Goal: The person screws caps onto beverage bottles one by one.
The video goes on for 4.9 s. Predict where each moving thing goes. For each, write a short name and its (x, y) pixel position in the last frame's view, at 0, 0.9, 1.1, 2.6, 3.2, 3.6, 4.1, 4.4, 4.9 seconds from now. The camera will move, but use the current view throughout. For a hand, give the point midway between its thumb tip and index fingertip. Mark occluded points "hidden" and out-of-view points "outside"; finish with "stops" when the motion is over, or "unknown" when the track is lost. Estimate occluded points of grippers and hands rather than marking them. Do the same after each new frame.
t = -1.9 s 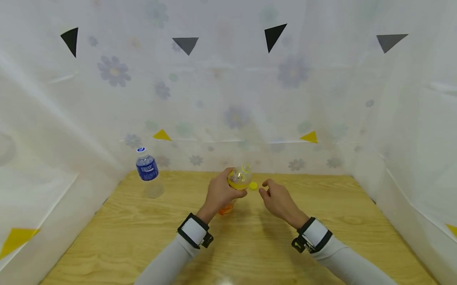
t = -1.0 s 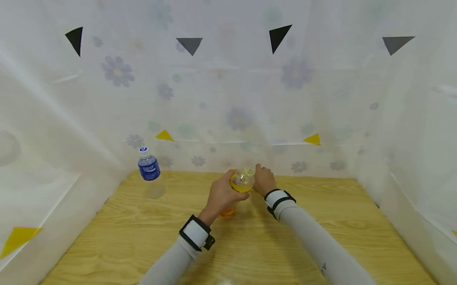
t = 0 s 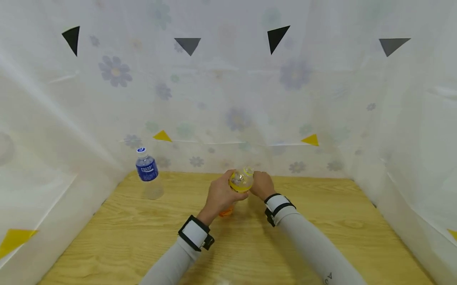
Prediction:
yellow bottle cap: hidden (262, 189) (263, 188) (259, 181) (253, 165) (251, 169) stops
right hand: (253, 183) (261, 191) (261, 191) (260, 182) (252, 165) (250, 169) (251, 169) (250, 173) (251, 174)

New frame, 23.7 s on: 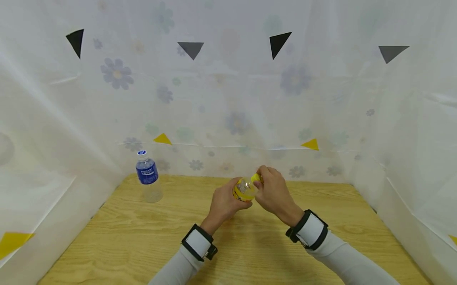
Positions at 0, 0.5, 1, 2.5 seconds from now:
clear bottle with yellow label: (239, 198) (240, 198) (240, 198) (175, 178)
yellow bottle cap: (256, 178) (257, 179) (256, 178) (169, 153)
left hand: (251, 191) (251, 191) (250, 192) (177, 170)

